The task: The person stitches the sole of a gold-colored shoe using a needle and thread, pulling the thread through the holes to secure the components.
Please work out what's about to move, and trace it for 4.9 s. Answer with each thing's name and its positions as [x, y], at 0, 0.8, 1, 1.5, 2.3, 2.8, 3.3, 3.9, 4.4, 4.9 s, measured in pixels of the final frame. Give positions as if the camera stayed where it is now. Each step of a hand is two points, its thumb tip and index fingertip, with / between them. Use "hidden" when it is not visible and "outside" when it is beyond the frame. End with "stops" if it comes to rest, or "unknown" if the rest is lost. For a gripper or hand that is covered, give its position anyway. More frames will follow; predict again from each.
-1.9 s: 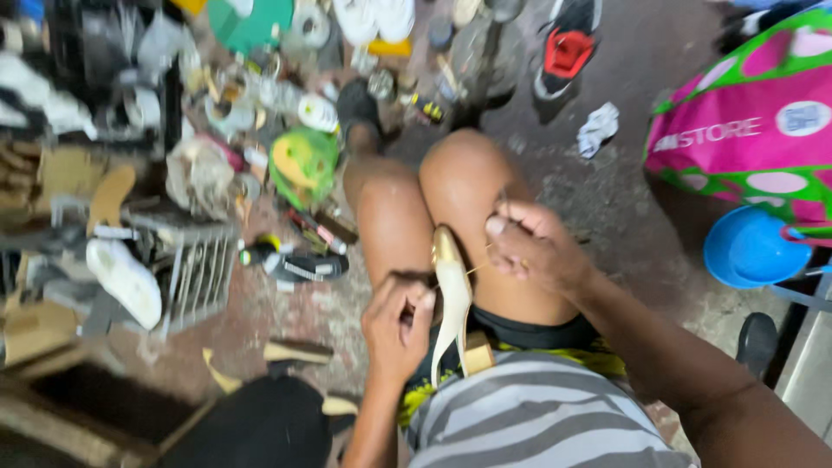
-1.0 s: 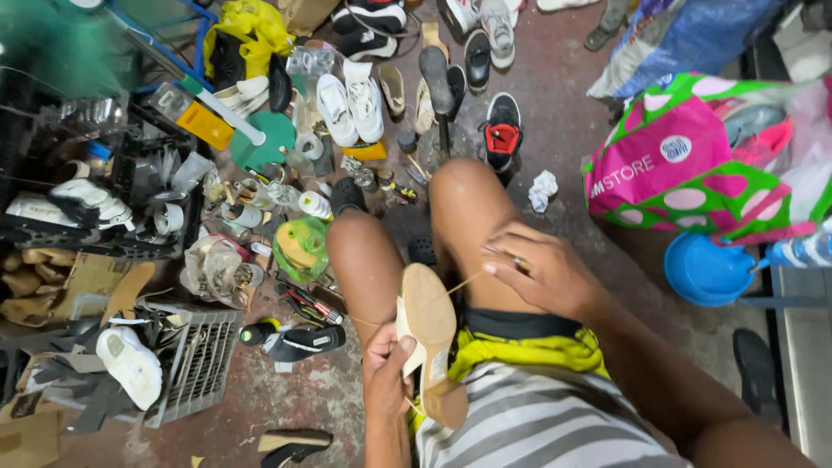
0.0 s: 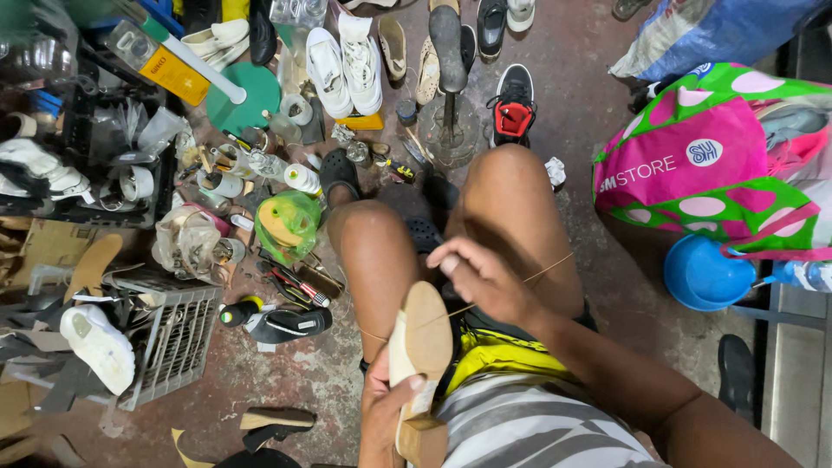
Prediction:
cream slingback shoe with gold toe and heel: [421, 364] [399, 344] [400, 341] [410, 328] [439, 304] [440, 298] [441, 295] [442, 307] [436, 322] [452, 310]
stitching awl with brass collar: [451, 302] [431, 331] [424, 333] [429, 322] [476, 281] [474, 278] [464, 276] [472, 281] [479, 286] [503, 279]
tan stitching thread: [465, 307] [381, 321] [381, 321] [381, 321] [381, 321] [381, 321] [381, 321] [381, 321] [405, 325] [425, 313]
left hand: [418, 375]/[414, 330] [391, 371]/[390, 327] [396, 367]/[393, 326] [410, 359]/[402, 322] [447, 332]/[434, 301] [446, 324]/[434, 299] [445, 320]/[436, 301] [448, 330]/[436, 308] [372, 337]/[381, 336] [419, 318]/[411, 310]
right hand: [449, 267]/[435, 263] [409, 325]/[383, 318] [404, 328]/[379, 321] [420, 315]/[395, 310] [489, 291]/[450, 272] [497, 283]/[455, 269] [480, 278]/[452, 269] [455, 284]/[459, 280] [471, 290]/[458, 282] [492, 286]/[480, 275]

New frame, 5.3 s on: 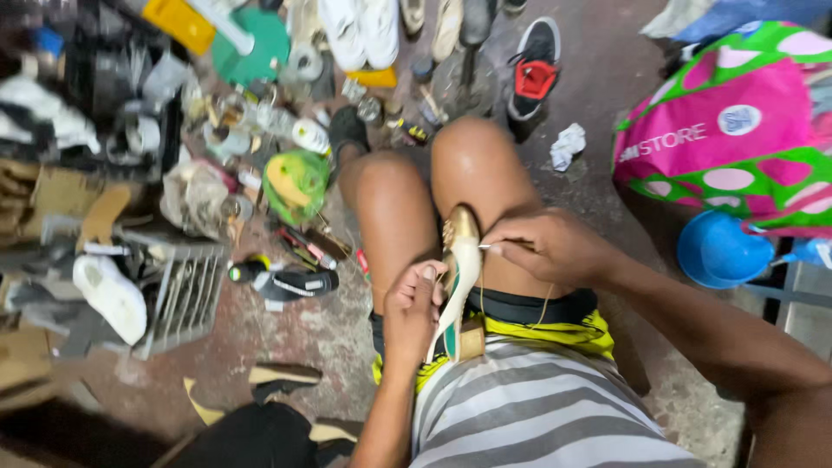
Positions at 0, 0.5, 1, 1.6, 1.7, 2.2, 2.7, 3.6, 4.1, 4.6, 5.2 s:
cream slingback shoe with gold toe and heel: [462, 279] [459, 298] [459, 296] [459, 287] [459, 290] [464, 290] [459, 273] [468, 289] [436, 287] [431, 291] [436, 300]
stitching awl with brass collar: [514, 246] [502, 263] [499, 261] hidden hidden hidden [507, 230] [496, 257] [479, 280] [479, 304] [460, 256]
tan stitching thread: [445, 270] [391, 292] [395, 289] [391, 289] [391, 292] [388, 296] [418, 283] [483, 254] [439, 269] [427, 278] [436, 283]
left hand: [431, 271]/[444, 276] [444, 273]/[454, 274] [446, 270]/[455, 269] [450, 266]/[459, 261] [449, 269]/[460, 261] [449, 271]/[460, 267] [469, 281]/[450, 268] [477, 257]/[472, 250] [414, 267]/[410, 247] [389, 269]/[385, 244] [437, 293]/[420, 230]
right hand: [498, 247]/[487, 240] [491, 268]/[481, 263] [493, 266]/[481, 263] [481, 272]/[477, 245] [479, 262]/[480, 248] [478, 263]/[494, 253] [499, 250]/[522, 229] [500, 272]/[513, 259] [450, 287]/[456, 273] [458, 316]/[471, 284] [438, 266]/[439, 252]

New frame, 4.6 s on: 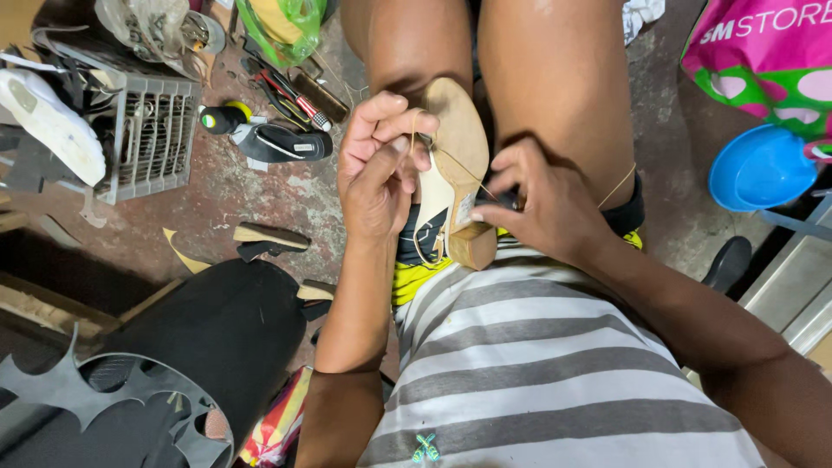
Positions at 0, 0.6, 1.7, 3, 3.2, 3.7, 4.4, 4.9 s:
cream slingback shoe with gold toe and heel: [452, 175] [467, 190] [423, 187] [446, 171] [447, 165] stops
stitching awl with brass collar: [510, 199] [508, 131] hidden [487, 145] [488, 143] [528, 156] [502, 139] [512, 144]
tan stitching thread: [449, 156] [462, 165] [486, 194] [398, 161] [419, 154] [477, 169] [407, 178] [474, 164]
left hand: [399, 138]/[398, 100] [466, 179]/[463, 79] [433, 191]/[377, 98] [319, 157]/[313, 174] [406, 163]/[382, 141] [434, 160]/[401, 183] [374, 173]/[380, 189] [429, 164]/[406, 134]
right hand: [480, 211]/[503, 172] [474, 142]/[478, 121] [491, 117]/[470, 90] [444, 179]/[458, 107] [445, 184]/[458, 106] [496, 192]/[485, 94] [467, 159]/[475, 140] [477, 157]/[483, 134]

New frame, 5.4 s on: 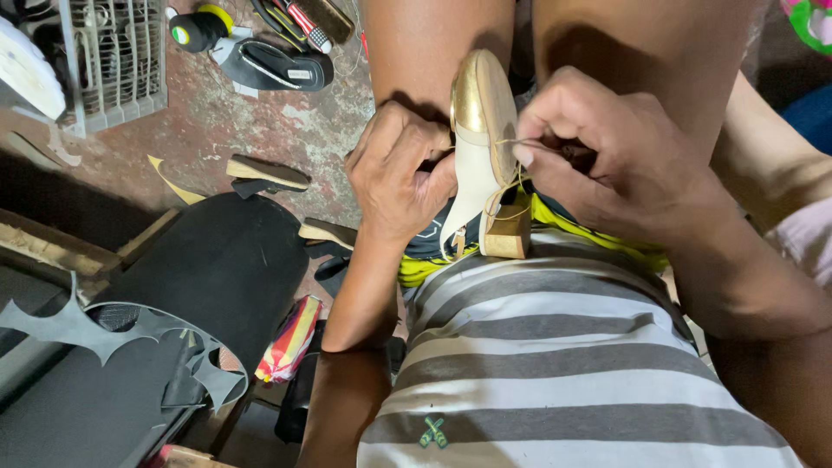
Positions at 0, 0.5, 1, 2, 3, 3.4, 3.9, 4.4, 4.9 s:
cream slingback shoe with gold toe and heel: [484, 156] [485, 163] [489, 154] [443, 167] [464, 154] [465, 141] [472, 133] [468, 140] [463, 155]
stitching awl with brass collar: [559, 146] [575, 81] outside [521, 192] [524, 143] [524, 112] [524, 98] hidden hidden
tan stitching thread: [508, 142] [457, 158] [531, 132] hidden [387, 139] stops
left hand: [479, 144]/[445, 140] [480, 146]/[429, 155] [482, 177]/[465, 153] [410, 183]/[428, 139] [469, 181]/[467, 154] [490, 174]/[473, 130] [494, 169]/[464, 133] [489, 164]/[465, 135] [481, 168]/[465, 131]
right hand: [517, 154]/[530, 131] [550, 125]/[551, 143] [562, 27]/[561, 71] [473, 170]/[440, 152] [546, 146]/[499, 113] [552, 116]/[501, 87] [562, 114]/[526, 83] [548, 102]/[497, 74] [516, 101]/[503, 96]

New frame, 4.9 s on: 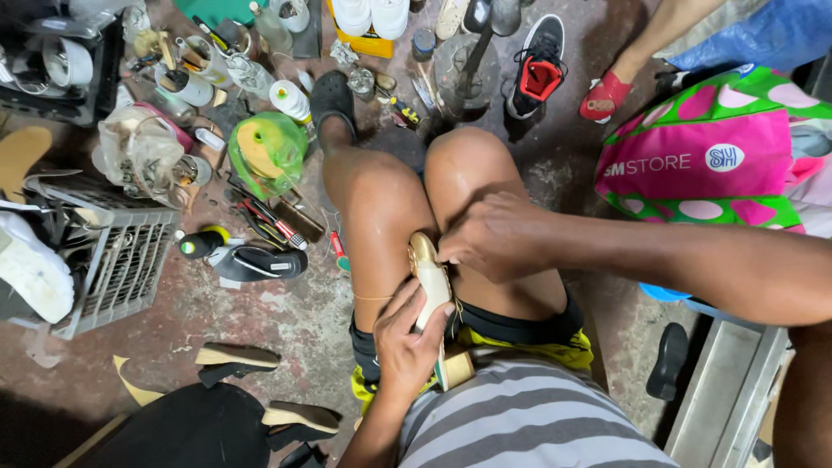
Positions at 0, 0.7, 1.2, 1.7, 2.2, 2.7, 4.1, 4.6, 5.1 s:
cream slingback shoe with gold toe and heel: [433, 299] [436, 305] [441, 323] [437, 317] [435, 310] [427, 326] [431, 327] [433, 325] [423, 322]
stitching awl with brass collar: hidden hidden [470, 274] [496, 274] [494, 269] [471, 277] [451, 293] [456, 297] hidden
tan stitching thread: [373, 298] [373, 298] [404, 300] [413, 303] [415, 301] [453, 311] stops
left hand: [447, 307]/[432, 282] [447, 305]/[429, 282] [373, 320]/[379, 311] [416, 321]/[399, 294] [396, 302]/[414, 299] [409, 294]/[422, 285] [414, 305]/[423, 302] stops
right hand: [463, 261]/[454, 258] [461, 262]/[455, 261] [477, 285]/[466, 277] [474, 281]/[461, 273] [472, 274]/[462, 263] [464, 287]/[452, 280] [462, 305]/[454, 298] stops

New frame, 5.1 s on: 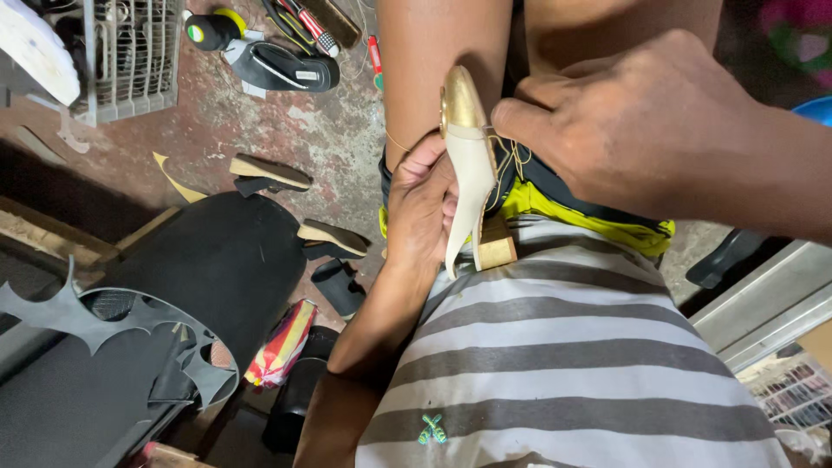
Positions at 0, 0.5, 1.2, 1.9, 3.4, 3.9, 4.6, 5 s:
cream slingback shoe with gold toe and heel: [471, 169] [479, 167] [471, 168] [483, 162] [472, 172] [463, 172] [460, 170] [452, 170]
stitching awl with brass collar: hidden hidden [551, 96] [539, 126] [542, 150] [537, 151] [538, 172] [511, 175]
tan stitching thread: [511, 156] [515, 158] [505, 139] [507, 146] [476, 151] [430, 141] [422, 139] [420, 136]
left hand: [456, 148]/[468, 144] [457, 150]/[465, 150] [441, 157]/[454, 143] [492, 164]/[442, 98] [443, 136]/[435, 125] [400, 153]/[404, 126] [386, 147]/[392, 131] [387, 144]/[395, 128]
right hand: [537, 144]/[531, 129] [513, 143]/[555, 120] [524, 154]/[601, 100] [529, 132]/[578, 138] [494, 168]/[503, 145] [496, 180]/[512, 151] [497, 180]/[508, 168] [461, 196]/[476, 176]

